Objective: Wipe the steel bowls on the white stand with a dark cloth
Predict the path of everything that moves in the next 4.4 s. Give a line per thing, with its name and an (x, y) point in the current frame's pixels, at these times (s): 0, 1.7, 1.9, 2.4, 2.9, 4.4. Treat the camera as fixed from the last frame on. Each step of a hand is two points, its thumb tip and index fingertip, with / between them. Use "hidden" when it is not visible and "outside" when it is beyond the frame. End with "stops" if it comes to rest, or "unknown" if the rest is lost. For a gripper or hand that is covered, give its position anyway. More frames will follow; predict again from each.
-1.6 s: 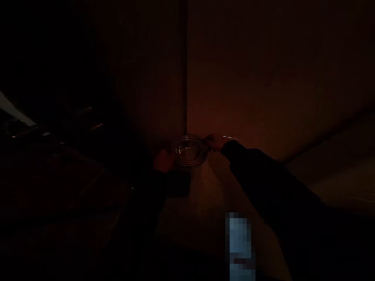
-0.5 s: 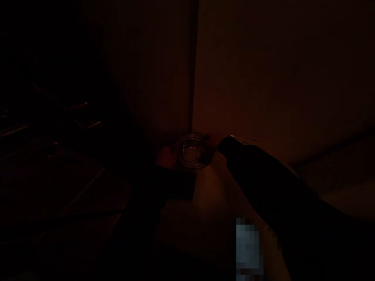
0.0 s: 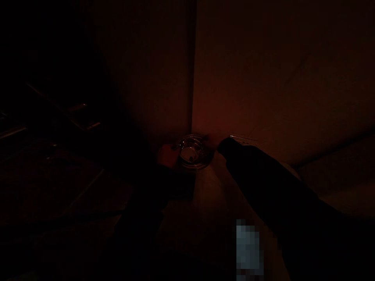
small steel bowl: (192, 151) (206, 133) (209, 135) (228, 146) (239, 164) (241, 188)
left hand: (181, 147)/(178, 149) (188, 138)/(188, 134) (191, 139)/(191, 135) (209, 146)/(205, 142) (223, 165)/(218, 154) (217, 185)/(214, 181)

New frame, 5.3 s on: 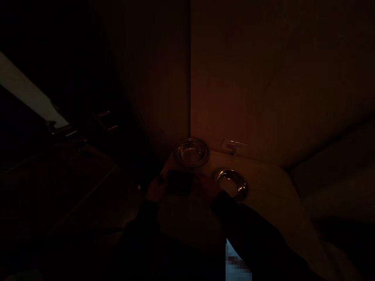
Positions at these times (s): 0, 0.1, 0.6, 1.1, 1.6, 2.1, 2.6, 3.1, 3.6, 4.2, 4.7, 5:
dark green cloth: (180, 183) (179, 183) (179, 188) (177, 190) (192, 194) (222, 197) (259, 182) (231, 185) (228, 183) stops
left hand: (168, 178)/(165, 176) (169, 178)/(166, 176) (172, 181)/(170, 181) (171, 179)/(168, 177) (181, 177)/(183, 177) (208, 189)/(208, 183) (209, 183)/(207, 183) (218, 180)/(220, 181) (215, 178)/(217, 175) (216, 178)/(217, 176) stops
right hand: (194, 184)/(191, 176) (192, 182)/(190, 174) (191, 180)/(190, 171) (191, 182)/(189, 175) (201, 188)/(198, 183) (222, 190)/(218, 185) (260, 179)/(257, 172) (235, 188)/(230, 178) (222, 192)/(214, 186) (226, 190)/(219, 188) (226, 188)/(220, 184) (226, 184)/(222, 178)

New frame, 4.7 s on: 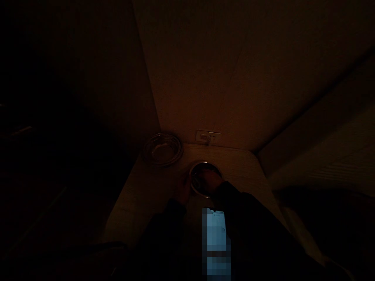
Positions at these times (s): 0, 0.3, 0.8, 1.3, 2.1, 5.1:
right hand: (203, 182)/(197, 179) (203, 178)/(199, 172) (202, 177)/(197, 174) (203, 183)/(198, 180) (202, 182)/(197, 177) (206, 172)/(202, 162)

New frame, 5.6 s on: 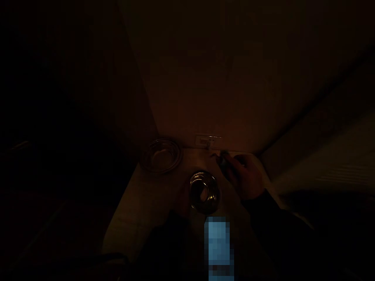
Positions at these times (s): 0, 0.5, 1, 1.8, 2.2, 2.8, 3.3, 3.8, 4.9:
dark green cloth: (229, 168) (213, 191) (208, 199) (207, 199) (213, 196) (206, 197) (206, 200) stops
right hand: (227, 169)/(221, 157) (217, 203)/(208, 190) (210, 207)/(203, 201) (207, 206)/(201, 199) (210, 205)/(203, 198) (200, 199)/(197, 190) (205, 204)/(201, 196) (204, 203)/(201, 195) (201, 204)/(199, 193)

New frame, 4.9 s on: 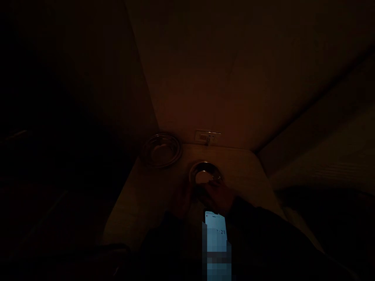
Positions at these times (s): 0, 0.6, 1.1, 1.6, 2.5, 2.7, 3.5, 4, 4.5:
small steel bowl: (205, 178) (205, 182) (206, 182) (208, 181) (209, 180) (208, 182) (210, 184) (211, 185) (211, 188)
dark green cloth: (205, 194) (201, 182) (202, 181) (201, 182) (198, 184) (205, 176) (205, 176) (208, 178) (219, 184)
left hand: (190, 180)/(193, 176) (192, 181)/(195, 178) (192, 180)/(195, 177) (193, 179)/(196, 177) (198, 187)/(199, 181) (198, 185)/(198, 179) unknown
right hand: (200, 196)/(198, 187) (201, 178)/(199, 176) (202, 178)/(199, 176) unknown

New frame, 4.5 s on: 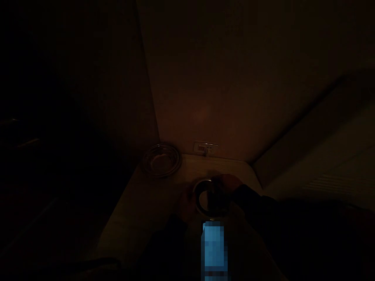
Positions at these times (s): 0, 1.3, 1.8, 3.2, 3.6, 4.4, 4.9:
small steel bowl: (209, 198) (202, 187) (202, 186) (204, 186) (203, 187) (210, 189) (209, 187)
dark green cloth: (217, 195) (219, 188) (217, 191) (209, 201) (209, 196) (207, 188) (197, 189)
left hand: (195, 192)/(197, 185) (195, 189)/(189, 182) (198, 192)/(189, 186) (193, 188)/(193, 184) (193, 191)/(190, 184) (197, 191)/(198, 185) (192, 191)/(197, 189)
right hand: (211, 183)/(209, 182) (222, 198)/(212, 186) (219, 199)/(209, 192) (208, 204)/(199, 199) unknown

